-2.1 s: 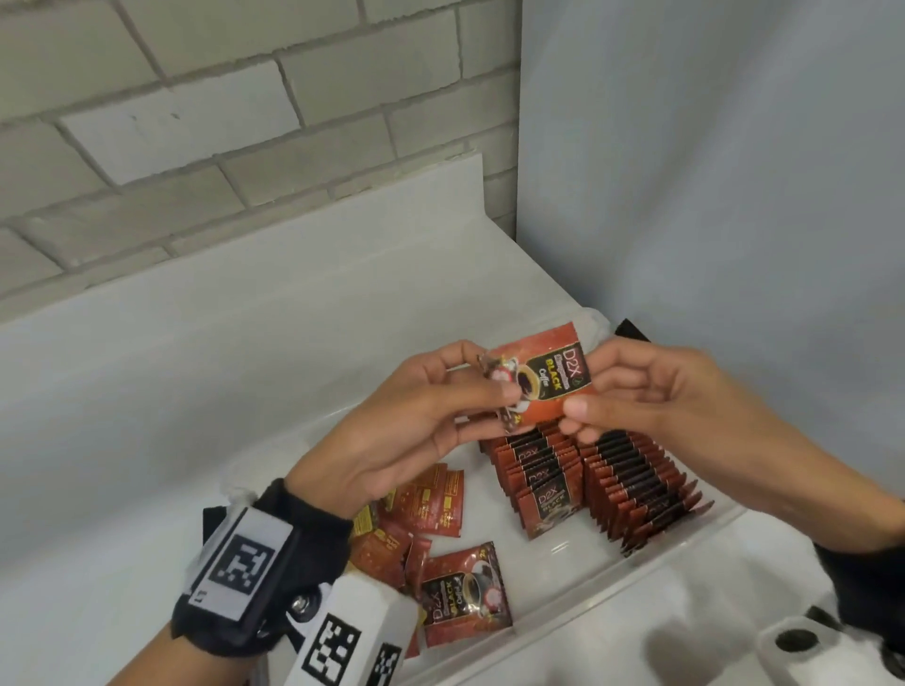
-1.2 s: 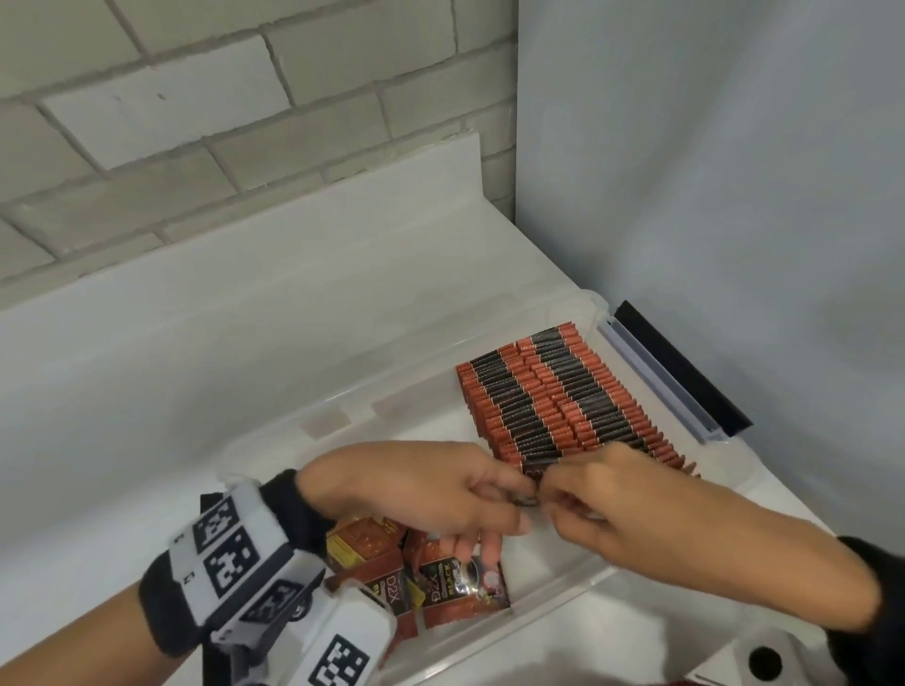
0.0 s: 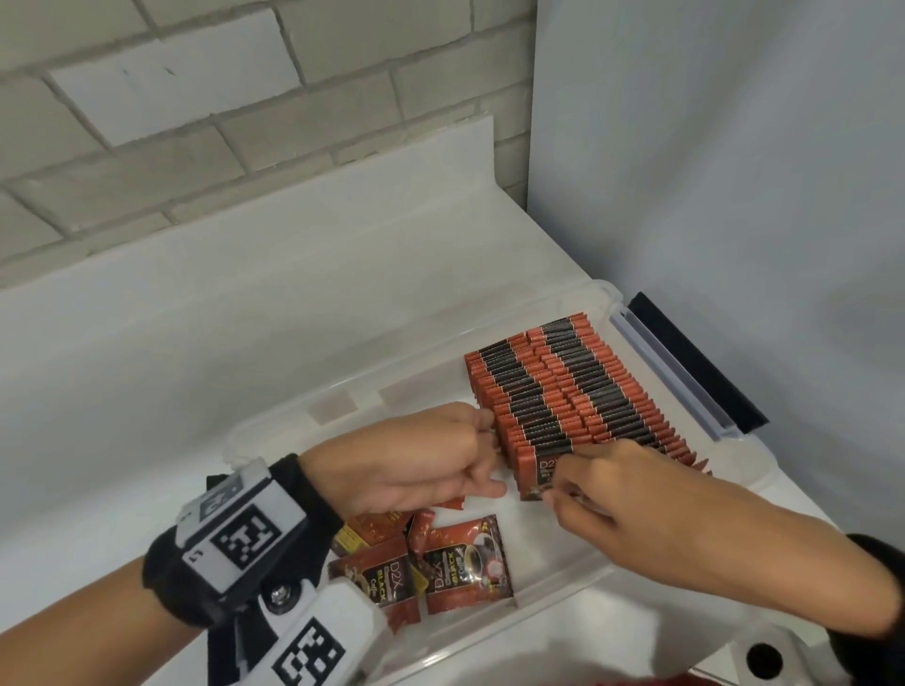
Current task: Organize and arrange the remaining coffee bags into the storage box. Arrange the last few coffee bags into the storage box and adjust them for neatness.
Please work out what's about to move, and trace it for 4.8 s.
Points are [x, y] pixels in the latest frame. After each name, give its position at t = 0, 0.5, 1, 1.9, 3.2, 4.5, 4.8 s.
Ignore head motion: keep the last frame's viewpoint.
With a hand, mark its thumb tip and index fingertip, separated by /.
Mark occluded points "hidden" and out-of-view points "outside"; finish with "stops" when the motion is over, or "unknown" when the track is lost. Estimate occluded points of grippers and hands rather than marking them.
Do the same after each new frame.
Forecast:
stack of red coffee sachets: [424, 566] [424, 566] [380, 590] [356, 625] [357, 459] [480, 289] [475, 277]
left hand: [486, 483]/[542, 431] [453, 446]/[487, 406] [369, 507]/[415, 459] [335, 683]/[383, 585] [407, 399]/[394, 382] [557, 366]/[507, 232] [502, 297]/[490, 241]
right hand: [531, 484]/[556, 507] [505, 502]/[514, 519] [439, 584]/[417, 524] [362, 652]/[405, 619] [376, 437]/[375, 422] [503, 271]/[468, 293] [504, 277]/[515, 251]

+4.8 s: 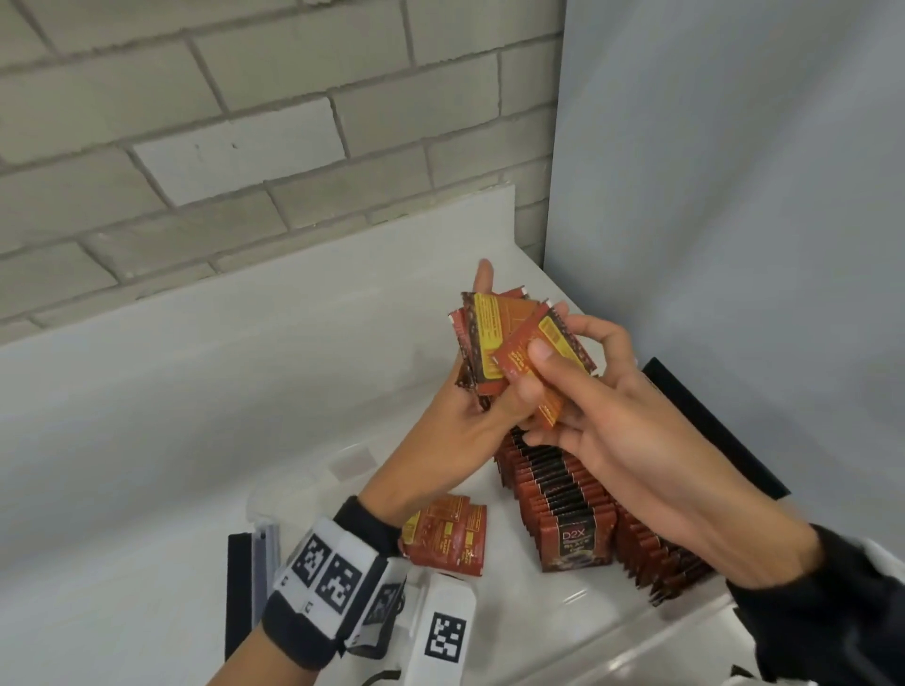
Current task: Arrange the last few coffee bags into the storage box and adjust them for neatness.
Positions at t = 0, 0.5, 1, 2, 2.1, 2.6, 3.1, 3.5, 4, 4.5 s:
stack of red coffee sachets: [518, 354] [521, 353] [545, 379] [548, 376] [551, 368] [548, 330] [552, 347] [556, 351] [553, 352] [566, 343]
left hand: [537, 368]/[518, 307] [505, 341]/[528, 291] [539, 377]/[531, 335] [525, 360]/[539, 349] [520, 355]/[531, 348] [600, 364]/[570, 317] [568, 347]/[591, 335] [519, 322]/[566, 335] [490, 300]/[534, 317] [568, 395]/[571, 345]
right hand: [535, 346]/[543, 319] [557, 340]/[568, 308] [583, 360]/[581, 321] [577, 352]/[563, 328] [587, 334]/[571, 322] [581, 309]/[546, 325] [565, 364]/[552, 301] [569, 365]/[556, 324] [579, 364]/[558, 327] [593, 356]/[560, 330]

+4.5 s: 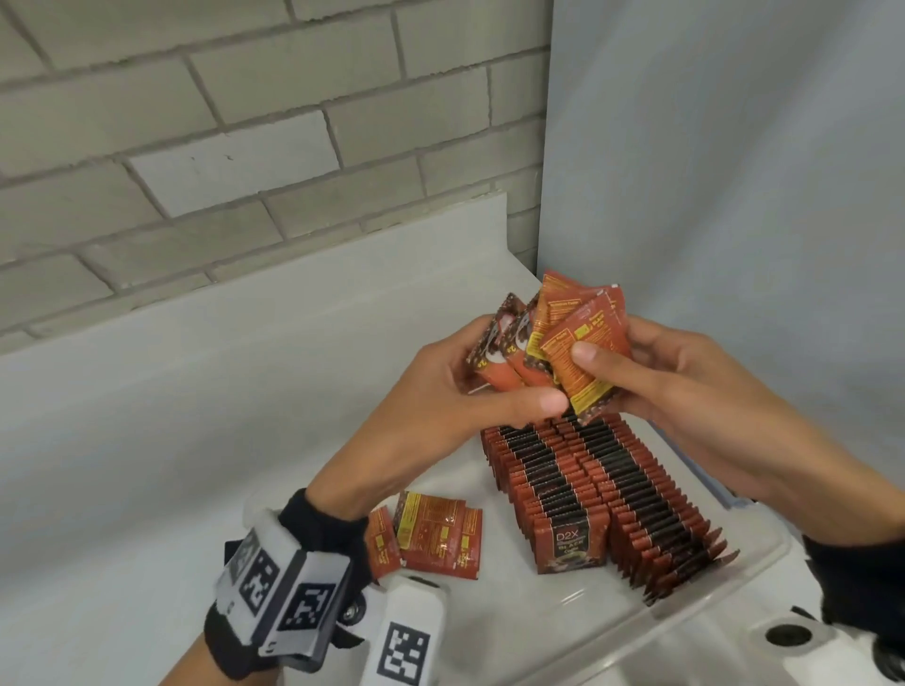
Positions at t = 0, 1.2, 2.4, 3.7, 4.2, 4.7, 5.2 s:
stack of red coffee sachets: [554, 347] [554, 434] [542, 410] [493, 376] [491, 378] [503, 384] [503, 399]
red coffee sachet: hidden hidden [576, 408] [572, 472] [577, 552] stops
left hand: [556, 396]/[560, 349] [637, 422]/[638, 402] [565, 368]/[591, 356] [516, 341]/[524, 317] [509, 356]/[521, 320] [530, 368]/[535, 315] [496, 327]/[559, 342]
right hand: [580, 358]/[549, 334] [531, 505]/[501, 348] [603, 398]/[579, 354] [618, 472]/[607, 468] [577, 540]/[583, 534] [583, 540]/[593, 520] [577, 429]/[570, 408]

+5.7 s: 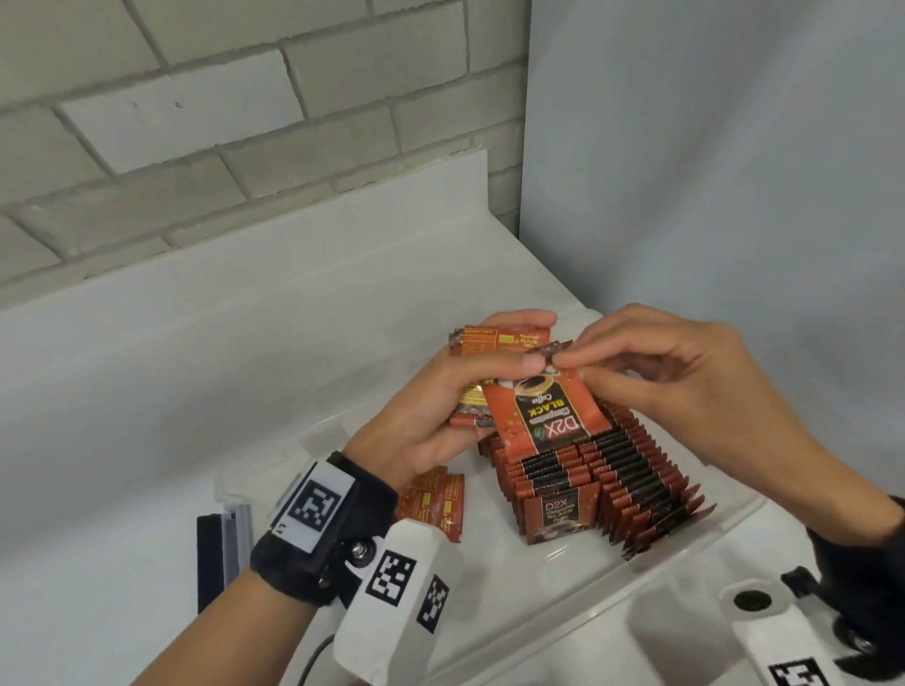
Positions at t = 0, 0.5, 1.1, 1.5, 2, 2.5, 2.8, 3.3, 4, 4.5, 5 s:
stack of red coffee sachets: [491, 368] [462, 343] [459, 338] [472, 342] [478, 346] [487, 348] [489, 360] [517, 385] [486, 360] [474, 353] [473, 352]
red coffee sachet: [546, 406] [539, 359] [546, 343] [564, 491] [562, 522] [567, 526] stops
red coffee sachet: hidden hidden hidden hidden hidden hidden [525, 360] [548, 365] [553, 380] [560, 362] [563, 353]
left hand: [540, 362]/[558, 320] [513, 329]/[514, 273] [513, 317]/[508, 266] [488, 307]/[504, 274] [495, 321]/[508, 274] [510, 327]/[514, 280] [539, 346]/[539, 290] [499, 289]/[576, 334] [534, 348]/[551, 308] [537, 361]/[546, 300] [533, 343]/[540, 300]
right hand: [578, 375]/[555, 359] [590, 375]/[579, 388] [577, 386]/[573, 385] [596, 472]/[585, 465] [576, 519]/[575, 515] [577, 515]/[565, 506] [577, 407]/[563, 395] [595, 374]/[586, 360] [579, 414]/[566, 411] [611, 371]/[605, 377] [604, 385]/[585, 375]

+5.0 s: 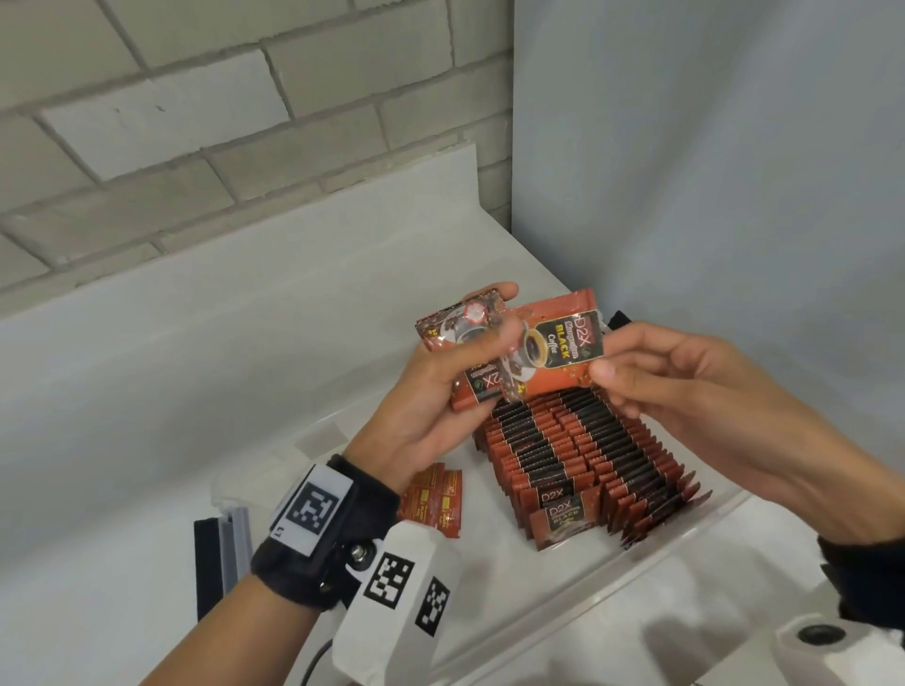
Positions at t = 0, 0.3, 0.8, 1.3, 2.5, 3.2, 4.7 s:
stack of red coffee sachets: [464, 347] [472, 346] [477, 351] [484, 348] [488, 366] [481, 356] [511, 353]
red coffee sachet: [553, 345] [556, 504] [570, 524] [570, 529] [570, 529] hidden hidden
red coffee sachet: hidden hidden hidden [499, 357] [554, 363] [562, 498] [568, 538]
red coffee sachet: hidden hidden hidden hidden hidden [483, 360] [512, 353]
left hand: [522, 336]/[529, 292] [497, 298]/[514, 285] [500, 319]/[514, 296] [514, 330]/[521, 319] [554, 384]/[560, 326] [507, 316]/[521, 304] [514, 318]/[511, 316]
right hand: [595, 375]/[577, 367] [591, 496]/[587, 492] [574, 515]/[590, 514] [566, 513]/[581, 480] [595, 334]/[576, 329] [588, 486]/[591, 484] [547, 384]/[544, 384]

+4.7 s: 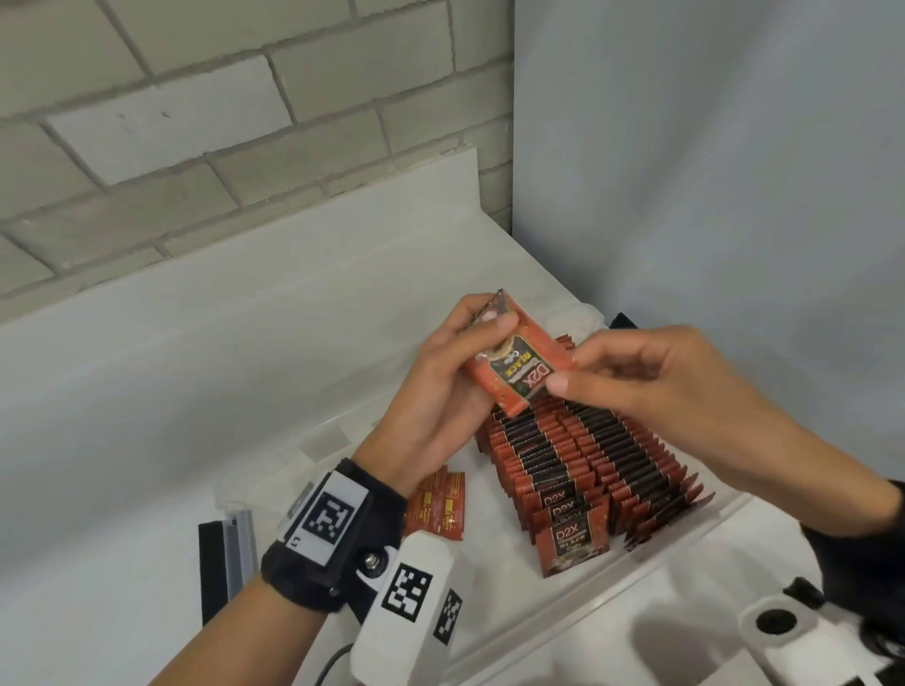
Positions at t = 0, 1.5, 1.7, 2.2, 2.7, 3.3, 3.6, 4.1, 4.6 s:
red coffee sachet: [515, 355] [572, 545] [579, 551] stops
small bunch of red coffee sachets: [436, 504] [436, 504] [436, 504] [383, 516] [383, 577] [399, 633] [391, 551] [470, 273] [442, 327]
left hand: [517, 321]/[514, 318] [516, 438]/[576, 519] [524, 448]/[575, 529] [364, 472]/[385, 489] [397, 685]/[398, 657] [382, 657]/[389, 571] [374, 561]/[377, 574] [343, 314]/[375, 320] [395, 273]/[462, 297]
right hand: [551, 386]/[547, 386] [578, 529]/[603, 533] [580, 529]/[605, 529] [424, 508]/[426, 509] [415, 542]/[434, 546] [426, 608]/[410, 540] [418, 519]/[406, 519] [481, 279]/[445, 261] [460, 307]/[413, 266]

